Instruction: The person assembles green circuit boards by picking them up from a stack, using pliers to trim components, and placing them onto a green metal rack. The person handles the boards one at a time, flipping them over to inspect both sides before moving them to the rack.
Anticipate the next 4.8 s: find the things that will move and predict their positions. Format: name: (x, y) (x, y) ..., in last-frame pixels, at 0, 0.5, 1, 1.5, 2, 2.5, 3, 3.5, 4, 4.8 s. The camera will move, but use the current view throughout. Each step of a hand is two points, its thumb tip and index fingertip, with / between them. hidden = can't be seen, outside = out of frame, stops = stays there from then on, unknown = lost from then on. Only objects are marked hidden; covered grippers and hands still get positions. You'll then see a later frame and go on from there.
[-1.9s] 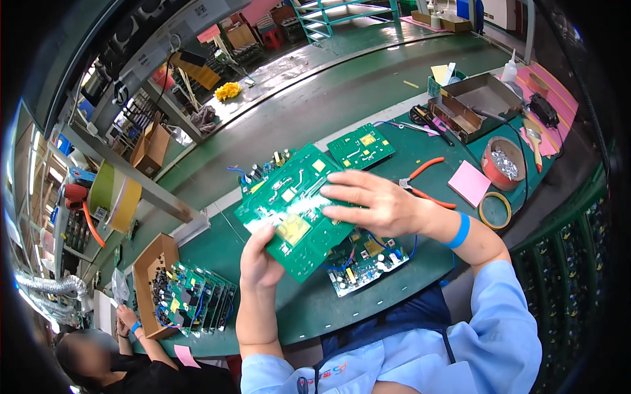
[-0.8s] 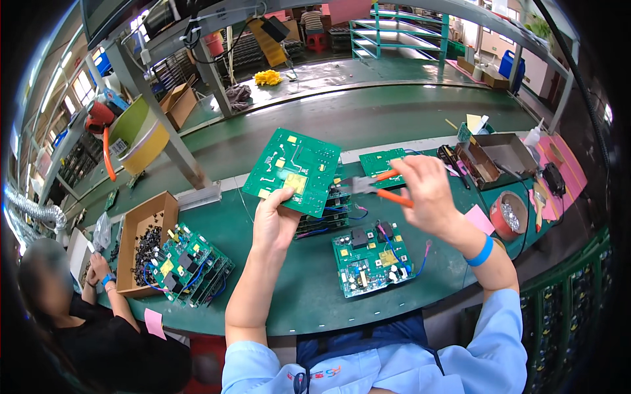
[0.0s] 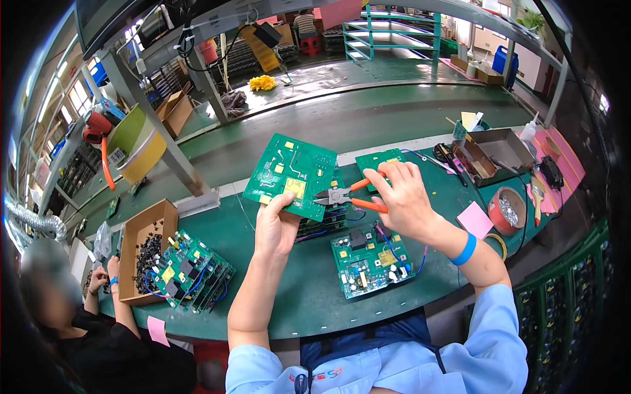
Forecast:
green circuit board with blue wire: (291, 176) (293, 176) (296, 177) (308, 203) (377, 256) (372, 258) (375, 259) (375, 256) (381, 251) (373, 255)
green circuit board with blue wire: (381, 164) (381, 164) (381, 164) (381, 164) (381, 164) (381, 164) (381, 164) (381, 164) (383, 169) (394, 152)
orange-handled cutting pliers: (349, 196) (351, 200) (443, 186) (444, 207) stops
left hand: (291, 194)/(286, 172) (292, 195)/(290, 175) (290, 195)/(288, 175) (311, 238)/(307, 215) (348, 267)/(371, 251) (332, 254)/(323, 229) (336, 244)/(342, 242) (344, 233)/(358, 224) (363, 278)/(367, 247) (351, 244)/(350, 213)
right hand: (380, 199)/(373, 173) (383, 205)/(376, 190) (434, 197)/(440, 184) (429, 199)/(411, 195) (403, 231)/(390, 223) (396, 241)/(390, 231) (398, 242)/(392, 229) (403, 239)/(400, 221) (399, 174)/(412, 171) (425, 163)/(416, 161)

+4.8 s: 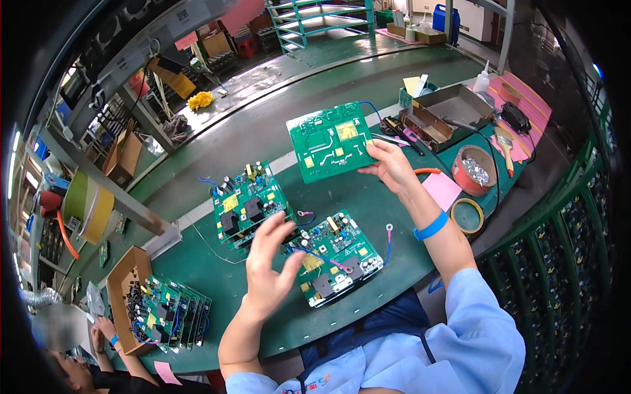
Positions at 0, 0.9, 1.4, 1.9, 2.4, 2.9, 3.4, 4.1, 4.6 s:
green circuit board with blue wire: (332, 142) (325, 184) (326, 186) (309, 179) (299, 176) (302, 180) (303, 182) (288, 175) (287, 175)
orange-handled cutting pliers: (426, 171) (426, 171) (426, 171) (426, 171) (406, 138) (352, 144) (348, 151) (383, 168) (378, 178)
left hand: (302, 255)/(290, 224) (288, 205)/(293, 184) (287, 207)/(294, 186) (274, 202)/(278, 182) (269, 198)/(272, 181) (280, 199)/(279, 182) (288, 202)/(283, 183) (271, 197)/(266, 180) (275, 199)/(266, 180)
right hand: (368, 145)/(358, 145) (380, 132)/(368, 128) (371, 128)/(356, 129) (416, 211)/(416, 171) (410, 159)/(413, 140) (386, 157)/(374, 122) (380, 167)/(368, 139) (402, 189)/(400, 151) (402, 194)/(395, 161)

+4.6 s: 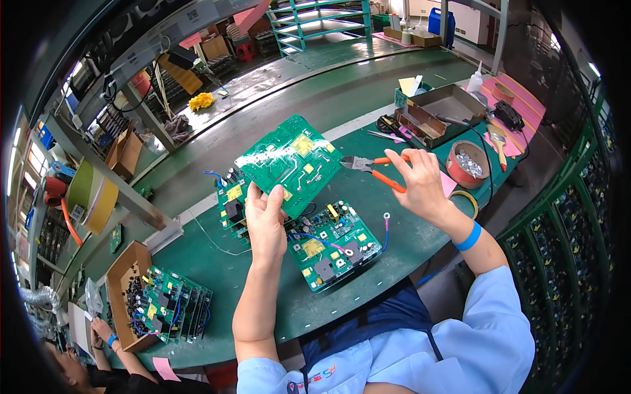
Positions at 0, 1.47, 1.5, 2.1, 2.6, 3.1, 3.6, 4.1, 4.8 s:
green circuit board with blue wire: (289, 165) (347, 186) (348, 184) (338, 169) (338, 171) (330, 237) (330, 240) (336, 251) (456, 213)
orange-handled cutting pliers: (375, 168) hidden hidden (396, 171) stops
left hand: (279, 186)/(270, 170) (321, 213)/(335, 198) (316, 208)/(329, 192) (323, 205)/(311, 178) (327, 210)/(309, 178) (302, 260)/(296, 242) (281, 258)/(297, 256) (301, 269)/(299, 259) unknown
right hand: (398, 185)/(391, 152) (385, 145)/(365, 154) (386, 150)/(367, 153) (387, 155)/(370, 146) (386, 162)/(372, 150) (366, 219)/(354, 199) (376, 201)/(361, 200) (372, 227)/(353, 223) (480, 202)/(463, 189)

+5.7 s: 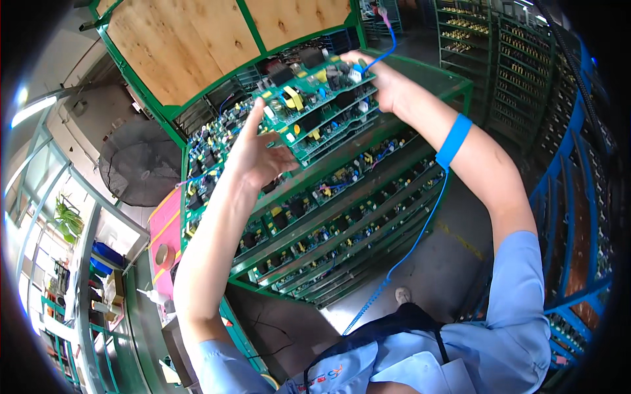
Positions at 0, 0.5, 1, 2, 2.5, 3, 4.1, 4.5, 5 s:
green circuit board with blue wire: (325, 111) (307, 130) (362, 111) (367, 78) (364, 48) (348, 79) (348, 67) (349, 55) (389, 95)
green circuit board with blue wire: (314, 89) (298, 104) (355, 83) (359, 57) (360, 33) (346, 63) (372, 51) (363, 57) (362, 58)
green circuit board with blue wire: (331, 128) (321, 135) (373, 110) (373, 78) (373, 50) (358, 77) (366, 61) stops
green circuit board with blue wire: (337, 144) (320, 157) (372, 129) (367, 116) stops
left hand: (254, 103)/(281, 130) (258, 115)/(275, 124) (317, 85)/(334, 97) (333, 57)/(340, 68) (345, 34)/(347, 42) (329, 68)/(329, 76) (345, 77)/(335, 68) (351, 67)/(340, 59) (360, 77)/(349, 69)
right hand: (335, 57)/(323, 73) (318, 88)/(306, 105) (364, 71)/(355, 85) (374, 39)/(363, 52) (366, 24)/(362, 30) (348, 52)/(350, 55) (381, 51)/(378, 51) (376, 60)/(373, 59) (375, 59)/(371, 59)

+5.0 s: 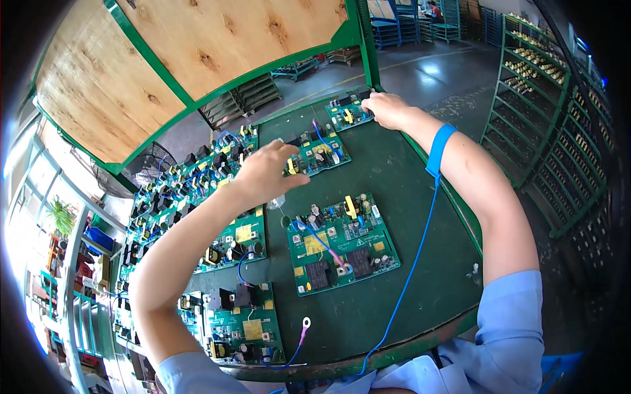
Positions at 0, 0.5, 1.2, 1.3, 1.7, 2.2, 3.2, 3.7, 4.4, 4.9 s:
green circuit board with blue wire: (341, 242) (341, 242) (341, 242) (341, 242) (341, 242) (324, 192) (302, 151) hidden hidden hidden
green circuit board with blue wire: (352, 111) (346, 107) (340, 107) (341, 109) (340, 112) (338, 119) (339, 104) hidden hidden hidden
green circuit board with blue wire: (319, 155) (298, 126) (284, 130) (284, 130) (284, 130) (284, 130) (284, 130) hidden hidden hidden
left hand: (305, 186)/(297, 158) (283, 146)/(281, 128) (260, 125)/(253, 108) (238, 125)/(231, 110) (183, 197)/(178, 177) (207, 217)/(203, 192) (202, 243)/(197, 220) (193, 261)/(183, 233) (138, 379)/(131, 371) outside
right hand: (379, 112)/(371, 112) (369, 105)/(361, 103) (368, 110)/(354, 104) (367, 112)/(354, 105) (318, 139)/(309, 118) (337, 225)/(317, 202) (353, 116)/(349, 108) unknown

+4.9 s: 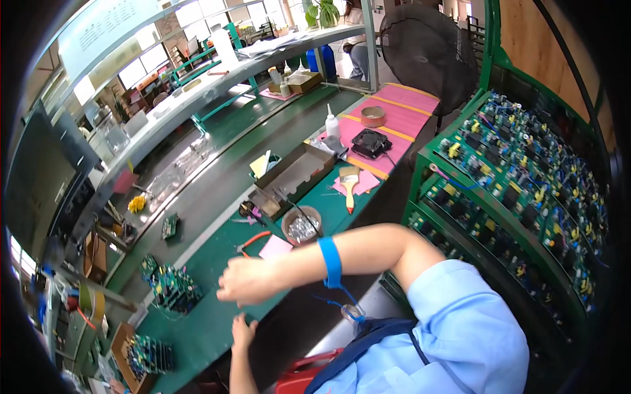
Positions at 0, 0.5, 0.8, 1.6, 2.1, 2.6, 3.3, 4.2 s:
green circuit board with yellow patches: (171, 227) (171, 227) (171, 227) (184, 221) (190, 211) (206, 236) (213, 244) (212, 246)
left hand: (256, 324)/(242, 313) (241, 291)/(233, 288) (200, 227)/(197, 232) (192, 227)/(191, 230) (194, 226)/(194, 223) (204, 267)/(208, 259) (206, 272)/(212, 267) (212, 274)/(211, 267)
right hand: (245, 305)/(235, 294) (275, 296)/(267, 290) (269, 292)/(259, 284) (279, 295)/(266, 287) (264, 276)/(256, 269) (221, 202)/(215, 214) (223, 214)/(219, 224) (226, 218)/(222, 229)

